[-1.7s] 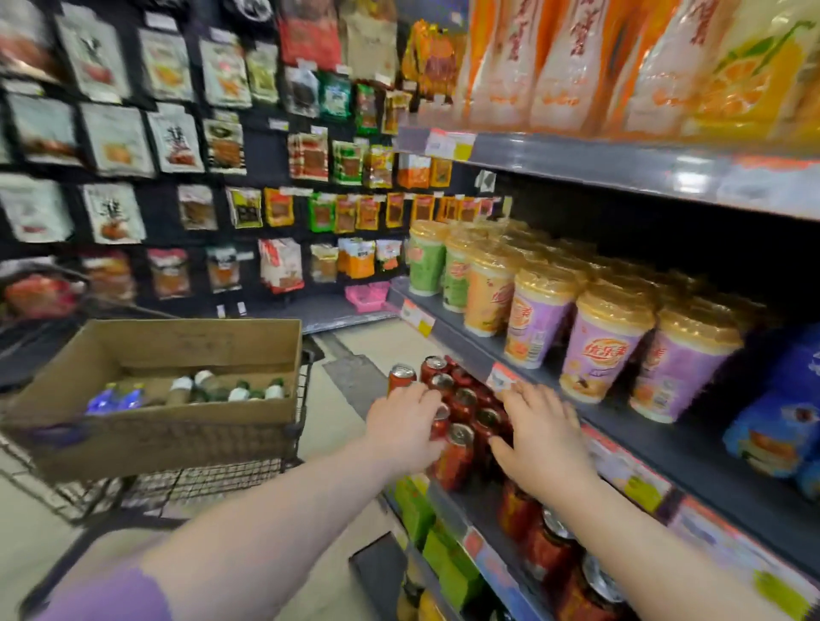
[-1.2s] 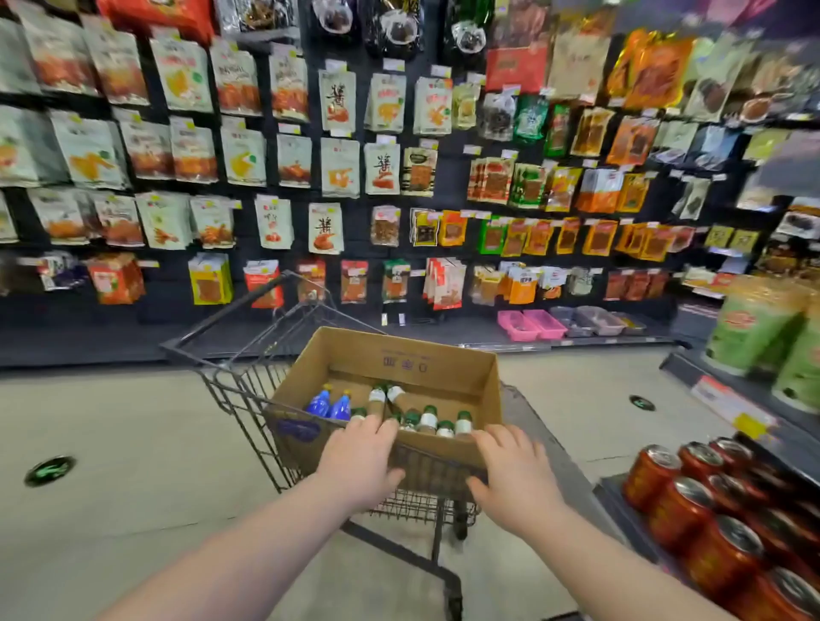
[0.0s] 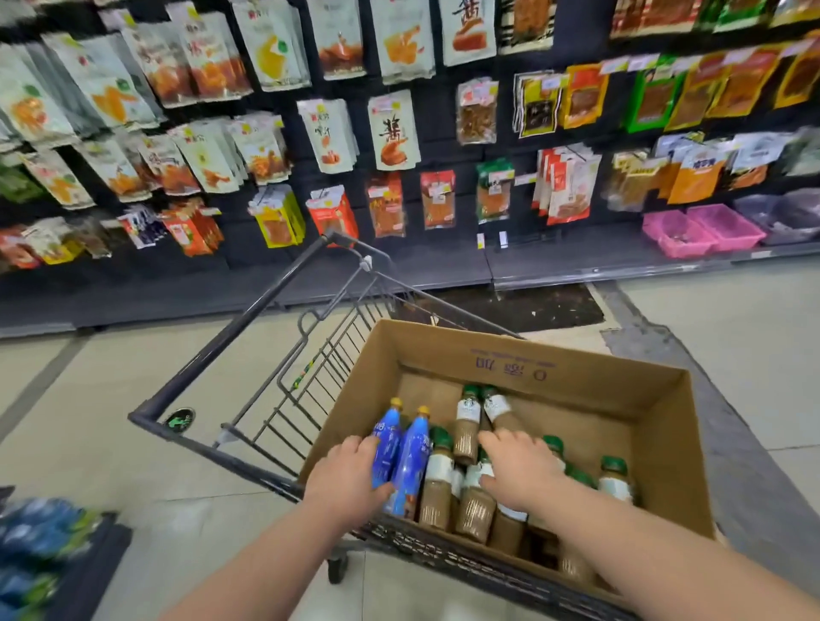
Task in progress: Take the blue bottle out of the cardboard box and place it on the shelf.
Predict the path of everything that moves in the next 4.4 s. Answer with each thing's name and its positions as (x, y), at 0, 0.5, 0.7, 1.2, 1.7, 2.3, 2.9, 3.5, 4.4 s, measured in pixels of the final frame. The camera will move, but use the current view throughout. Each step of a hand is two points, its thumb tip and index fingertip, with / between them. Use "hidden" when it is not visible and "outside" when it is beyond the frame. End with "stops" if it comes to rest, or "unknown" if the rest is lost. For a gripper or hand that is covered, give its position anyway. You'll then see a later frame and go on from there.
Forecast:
blue coffee bottle with gold cap: (386, 444) (386, 444) (386, 444) (385, 461) (385, 458) (413, 424) (553, 458) hidden hidden
blue coffee bottle with gold cap: (410, 461) (410, 461) (410, 461) (413, 460) (414, 459) (445, 430) (612, 529) hidden hidden
left hand: (393, 476)/(376, 431) (394, 445)/(384, 421) (397, 445)/(384, 423) (400, 460)/(382, 439) (403, 458)/(382, 433) (430, 431)/(418, 400) (587, 477)/(578, 417) unknown
right hand: (481, 471)/(480, 434) (439, 447)/(447, 425) (426, 447)/(441, 430) (397, 457)/(436, 430) (398, 453)/(439, 423) (430, 428)/(466, 395) (594, 502)/(684, 483) unknown

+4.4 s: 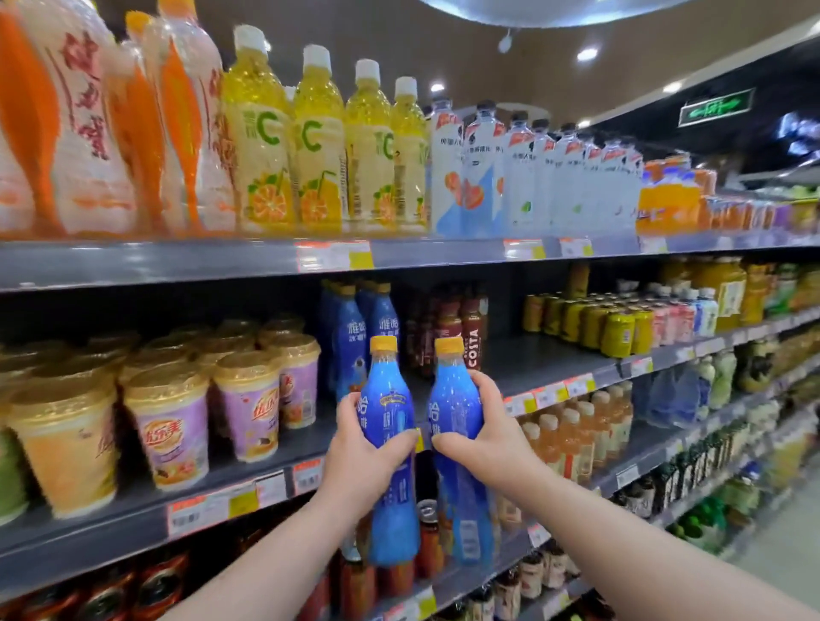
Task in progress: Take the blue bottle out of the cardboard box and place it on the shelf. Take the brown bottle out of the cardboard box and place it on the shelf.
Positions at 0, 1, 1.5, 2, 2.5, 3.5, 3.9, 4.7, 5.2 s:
blue coffee bottle with gold cap: (388, 451) (349, 356) (368, 355) (366, 358) (358, 357) (364, 350) stops
blue coffee bottle with gold cap: (459, 451) (410, 350) (404, 352) (401, 351) (393, 349) (401, 343) stops
left hand: (413, 431)/(372, 395) (365, 345)/(314, 324) (392, 353)/(329, 330) (382, 387)/(346, 368) (372, 387)/(338, 374) (367, 442)/(332, 415) (276, 609)/(214, 588) unknown
right hand: (437, 438)/(450, 377) (398, 352)/(402, 314) (395, 390)/(403, 364) (394, 391)/(401, 363) (388, 386)/(391, 361) (392, 447)/(375, 413) (308, 553)/(269, 515) unknown

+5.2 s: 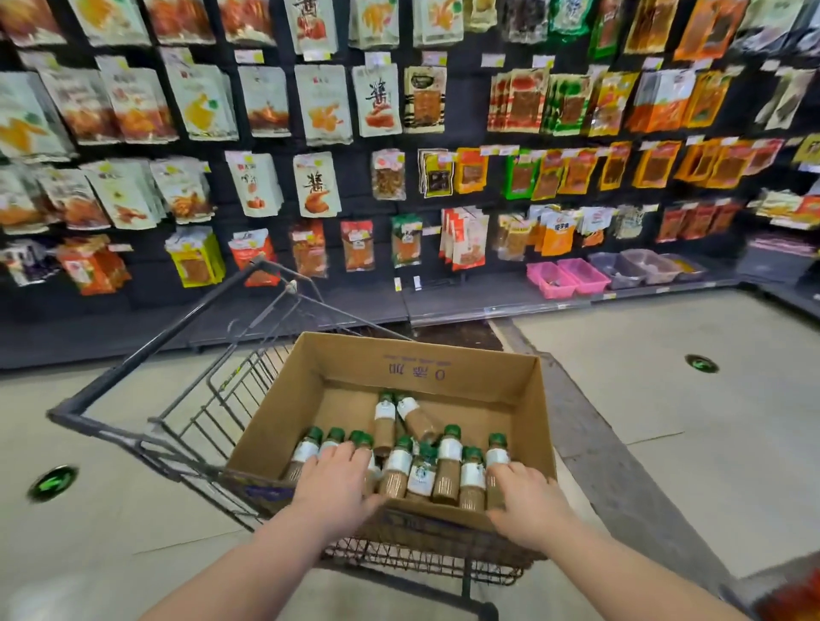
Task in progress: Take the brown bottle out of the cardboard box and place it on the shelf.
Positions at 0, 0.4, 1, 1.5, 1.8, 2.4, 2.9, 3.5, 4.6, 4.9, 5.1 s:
brown Starbucks latte bottle: (363, 466) (363, 466) (363, 466) (359, 480) (360, 483) (365, 448) (431, 425) outside hidden hidden hidden
brown Starbucks latte bottle: (448, 464) (448, 464) (448, 464) (448, 464) (448, 461) (449, 437) (476, 441) outside hidden hidden hidden
left hand: (389, 488)/(370, 448) (377, 473)/(360, 441) (367, 460)/(357, 442) (375, 466)/(350, 452) (380, 472)/(351, 453) (380, 442)/(362, 421) (449, 427)/(445, 393) outside unknown
right hand: (489, 503)/(486, 466) (474, 476)/(471, 451) (454, 454)/(462, 442) (441, 446)/(462, 437) (433, 451)/(467, 439) (438, 431)/(468, 411) (461, 430)/(507, 415) outside unknown

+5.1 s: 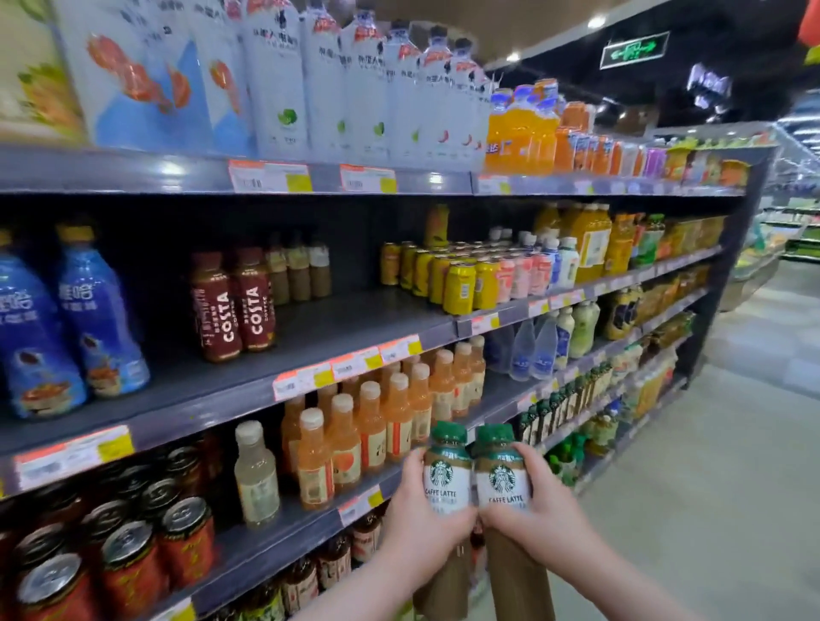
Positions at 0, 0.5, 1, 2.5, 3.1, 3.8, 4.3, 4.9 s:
brown Starbucks latte bottle: (446, 519) (423, 415) (350, 299) (284, 275) (284, 272) (284, 272) (284, 272) hidden
brown Starbucks latte bottle: (510, 522) (471, 390) (393, 287) (311, 267) (311, 267) (311, 267) (311, 267) hidden
left hand: (489, 503)/(432, 439) (435, 407)/(397, 371) (366, 291)/(326, 265) (298, 300)/(270, 294) (298, 302)/(267, 298) (348, 318)/(329, 301) (375, 408)/(341, 387) outside
right hand: (481, 508)/(500, 446) (445, 387)/(452, 343) (374, 282)/(385, 250) (306, 302)/(315, 291) (315, 308)/(325, 289) (352, 316)/(353, 296) (383, 394)/(368, 368) outside

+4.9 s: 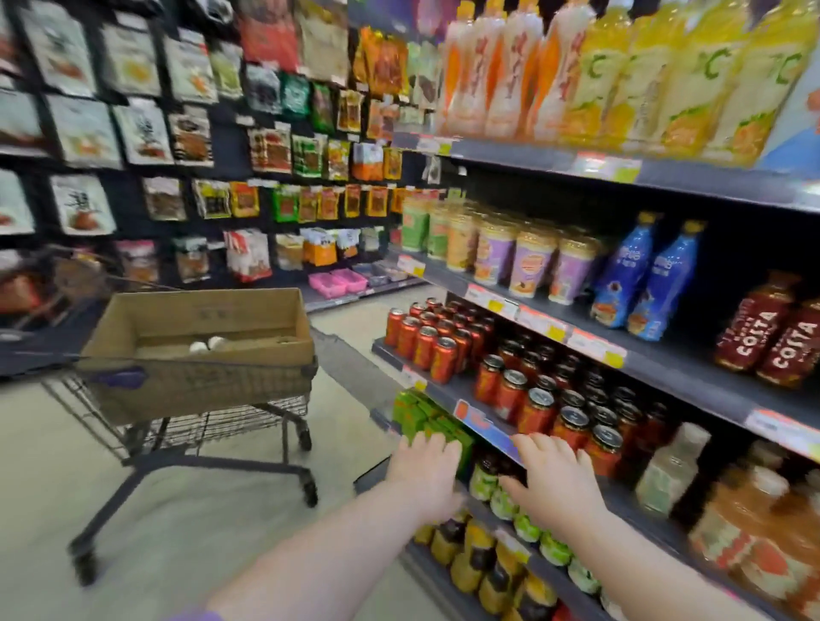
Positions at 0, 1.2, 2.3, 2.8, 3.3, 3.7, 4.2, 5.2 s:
brown Starbucks latte bottle: hidden (195, 355) (195, 355) (193, 355) (195, 366) (186, 357) (196, 319) (286, 354)
brown Starbucks latte bottle: hidden (218, 343) (218, 343) (215, 346) (219, 353) (220, 341) (229, 311) (290, 362)
left hand: (463, 492)/(451, 444) (193, 323)/(176, 306) (181, 328)/(174, 327) (198, 347)/(185, 353) (203, 356)/(190, 361) (194, 345)/(180, 351) (202, 311)/(194, 310) (282, 347)/(293, 339)
right hand: (497, 471)/(506, 434) (239, 316)/(245, 306) (214, 319)/(225, 318) (209, 343)/(223, 342) (209, 351)/(223, 350) (210, 339)/(221, 339) (216, 308)/(231, 309) (280, 349)/(299, 356)

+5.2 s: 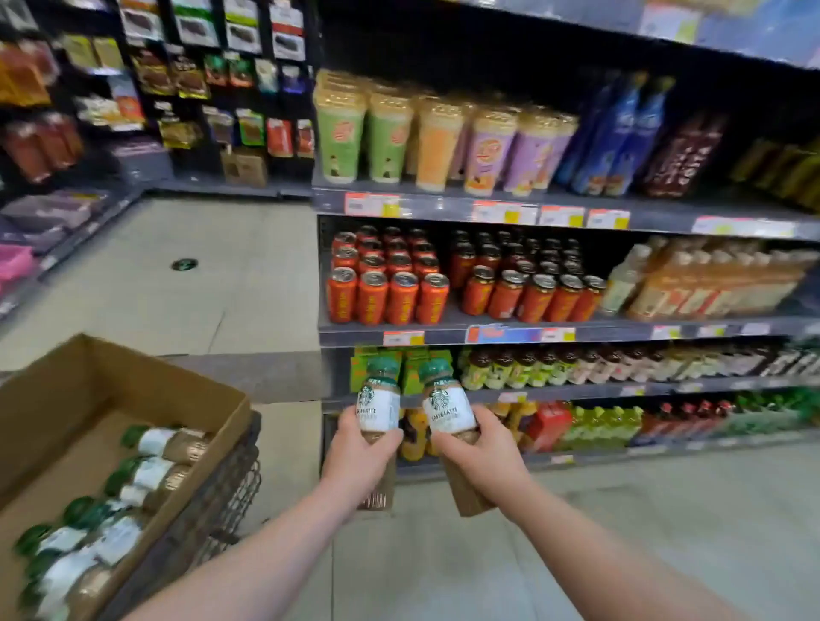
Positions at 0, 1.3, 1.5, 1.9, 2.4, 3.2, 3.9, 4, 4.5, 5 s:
brown Starbucks latte bottle: (377, 433) (784, 339) (810, 322) outside (809, 213) (739, 167) (738, 159) (732, 159) (717, 154) (723, 152)
brown Starbucks latte bottle: (456, 437) outside outside outside outside (804, 177) (751, 164) (745, 163) (723, 158) (727, 155)
left hand: (401, 429)/(371, 405) outside/(789, 312) outside outside outside/(815, 192) (762, 169)/(736, 152) (744, 155)/(765, 110) (741, 152)/(758, 112) (728, 147)/(745, 106) (735, 147)/(753, 105)
right hand: (432, 435)/(447, 419) outside outside outside outside (799, 169)/(805, 161) (745, 167)/(756, 151) (738, 166)/(748, 151) (717, 167)/(724, 155) (721, 171)/(735, 152)

